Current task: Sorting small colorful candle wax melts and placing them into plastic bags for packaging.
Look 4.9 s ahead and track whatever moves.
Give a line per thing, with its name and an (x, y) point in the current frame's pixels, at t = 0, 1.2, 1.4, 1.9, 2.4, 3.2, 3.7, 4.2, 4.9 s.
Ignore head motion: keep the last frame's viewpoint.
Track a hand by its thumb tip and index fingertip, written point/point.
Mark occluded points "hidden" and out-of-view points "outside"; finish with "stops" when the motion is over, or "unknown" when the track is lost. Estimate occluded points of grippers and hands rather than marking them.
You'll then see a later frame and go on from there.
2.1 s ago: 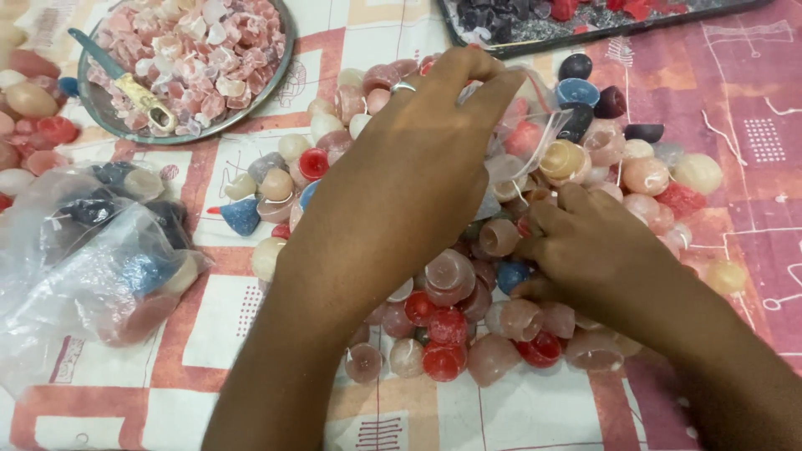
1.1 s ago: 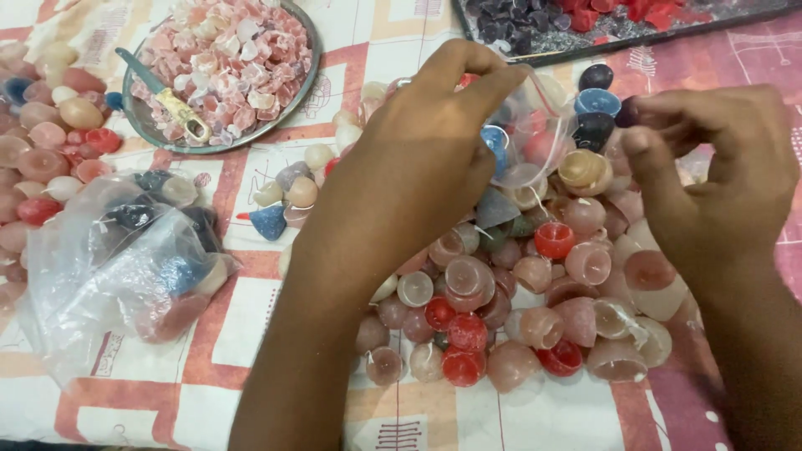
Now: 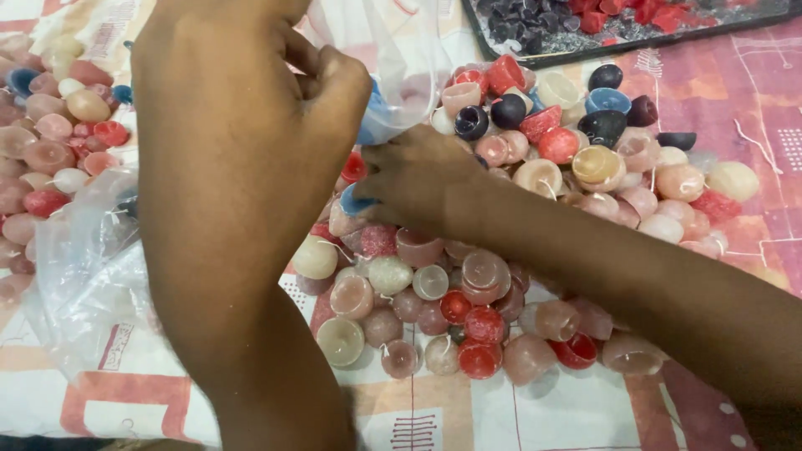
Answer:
clear zip bag for blue wax melts: hidden (585, 179) (582, 180) (622, 205) (604, 193) (628, 195) (636, 148) (198, 190) (206, 183)
round blue wax melt: (356, 199) (595, 173) hidden hidden hidden hidden hidden hidden hidden
left hand: (309, 73)/(308, 60) (553, 184)/(601, 121) (541, 164)/(565, 153) (623, 188)/(585, 154) (584, 170)/(564, 140) (610, 172)/(587, 158) (600, 131)/(578, 129) (151, 173)/(145, 180) (169, 187)/(150, 158)
right hand: (370, 217)/(361, 198) (594, 218)/(604, 178) (610, 219)/(647, 171) (693, 161)/(717, 125) (634, 163)/(640, 144) (639, 165)/(663, 170) (672, 152)/(718, 78) (653, 132)/(659, 111) (613, 180)/(608, 157)

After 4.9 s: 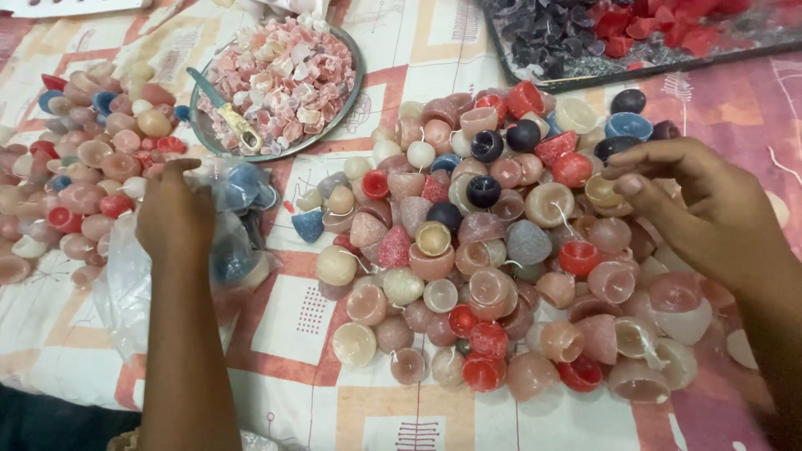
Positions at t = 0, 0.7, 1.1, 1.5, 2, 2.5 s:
clear zip bag for blue wax melts: (232, 188) (209, 184) stops
blue cone-shaped wax melt: (308, 225) (308, 225) (308, 225) (308, 225) (297, 237) (279, 247)
round metal plate of pink wax scraps: (278, 88) (279, 69) (276, 57) (268, 76) stops
left hand: (206, 190)/(191, 165) (303, 141)/(296, 80) (293, 131)/(276, 88) (252, 210)/(258, 184) (304, 224)/(298, 195) (288, 231)/(283, 215)
right hand: (626, 190)/(622, 167) (622, 192)/(613, 169) (638, 188)/(630, 170) (637, 197)/(632, 179) (625, 187)/(618, 176) (624, 198)/(624, 183)

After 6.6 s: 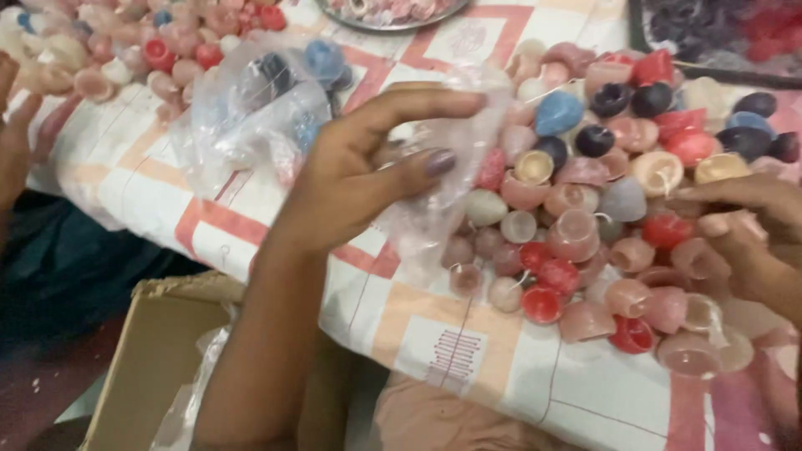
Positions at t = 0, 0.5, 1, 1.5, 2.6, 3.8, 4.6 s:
clear zip bag for pink wax melts: (445, 169) (672, 148) (699, 119) (676, 125) (700, 146) (775, 127) (789, 64)
pale pink wax melt: hidden hidden hidden hidden hidden outside (745, 70)
left hand: (445, 162)/(457, 110) (645, 52)/outside (665, 167)/(660, 156) (656, 166)/(638, 157) (687, 248)/(761, 200) (680, 133)/(786, 68) (737, 49)/outside
right hand: (774, 239)/(732, 201) (730, 173)/(735, 137) (747, 179)/outside (709, 208)/(694, 191) (647, 262)/(655, 230) outside outside

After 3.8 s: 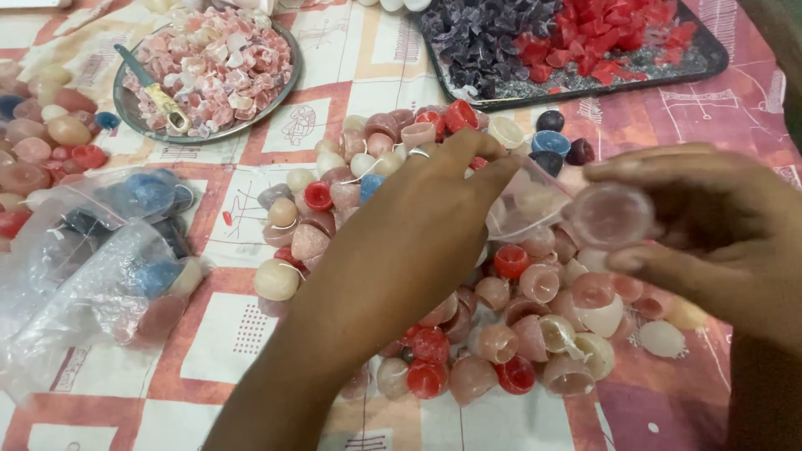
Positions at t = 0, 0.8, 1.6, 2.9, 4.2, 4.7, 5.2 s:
clear zip bag for pink wax melts: (526, 200) (513, 152) (510, 140) (514, 180) (535, 224) (530, 217) (531, 208)
pale pink wax melt: (610, 215) (485, 161) hidden hidden hidden hidden hidden
left hand: (462, 217)/(515, 152) (473, 144)/(497, 70) (454, 128)/(471, 111) (484, 191)/(509, 138) (475, 243)/(521, 175) (474, 234)/(522, 162) (474, 218)/(517, 167)
right hand: (625, 246)/(617, 170) (593, 160)/(607, 141) (552, 147)/(554, 119) (540, 193)/(539, 142) (555, 270)/(537, 190) (596, 237)/(580, 201) (554, 288)/(537, 275)

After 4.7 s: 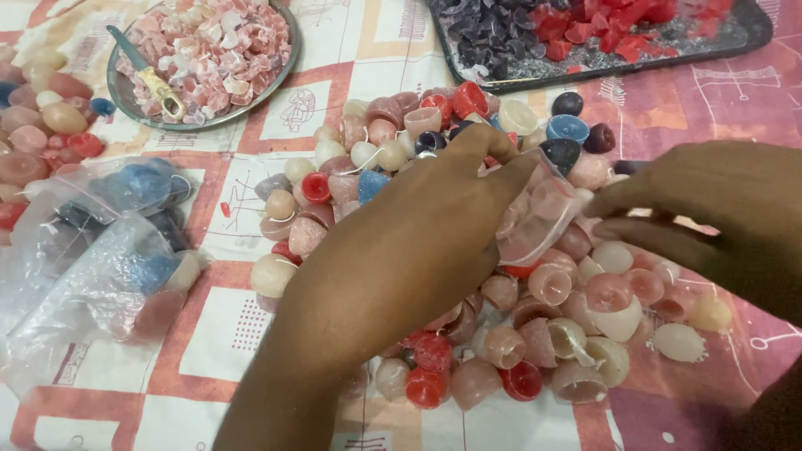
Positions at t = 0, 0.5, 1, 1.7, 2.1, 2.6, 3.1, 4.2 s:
clear zip bag for pink wax melts: (539, 215) (536, 205) (526, 207) (531, 201) (538, 189) (551, 189) (552, 181) (170, 88)
left hand: (477, 233)/(530, 154) (476, 216)/(524, 160) (477, 198)/(530, 158) (491, 180)/(492, 103) (522, 177)/(502, 155) (533, 165)/(514, 151) (534, 156)/(513, 135) (151, 59)/(149, 76)
right hand: (612, 233)/(595, 193) (565, 284)/(547, 269) (565, 203)/(554, 164) (626, 160)/(635, 94) (594, 175)/(597, 146) (569, 177)/(576, 145) (585, 164)/(606, 132) (607, 127)/(613, 72)

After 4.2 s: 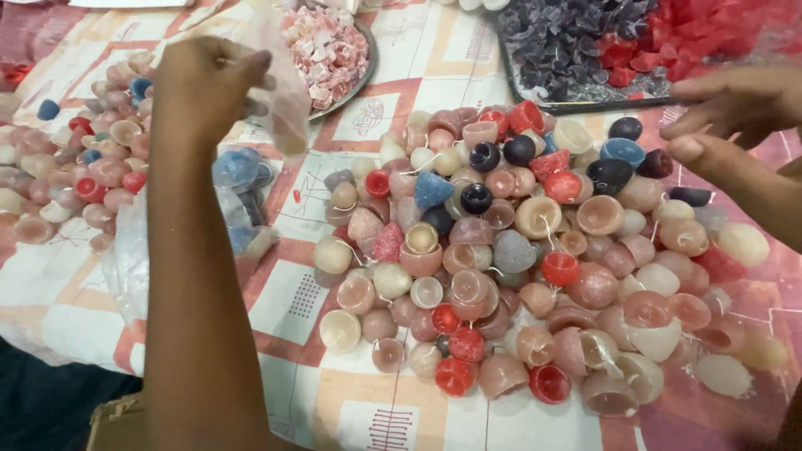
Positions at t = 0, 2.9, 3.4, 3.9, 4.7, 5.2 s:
clear zip bag for pink wax melts: (278, 81) hidden hidden (231, 160) stops
empty clear zip bag: hidden (239, 439) outside (536, 165) (558, 214) (567, 212)
left hand: (262, 58)/(257, 72) (267, 429)/(257, 415) outside (506, 180)/(498, 141) (507, 220)/(508, 189) (529, 197)/(519, 177)

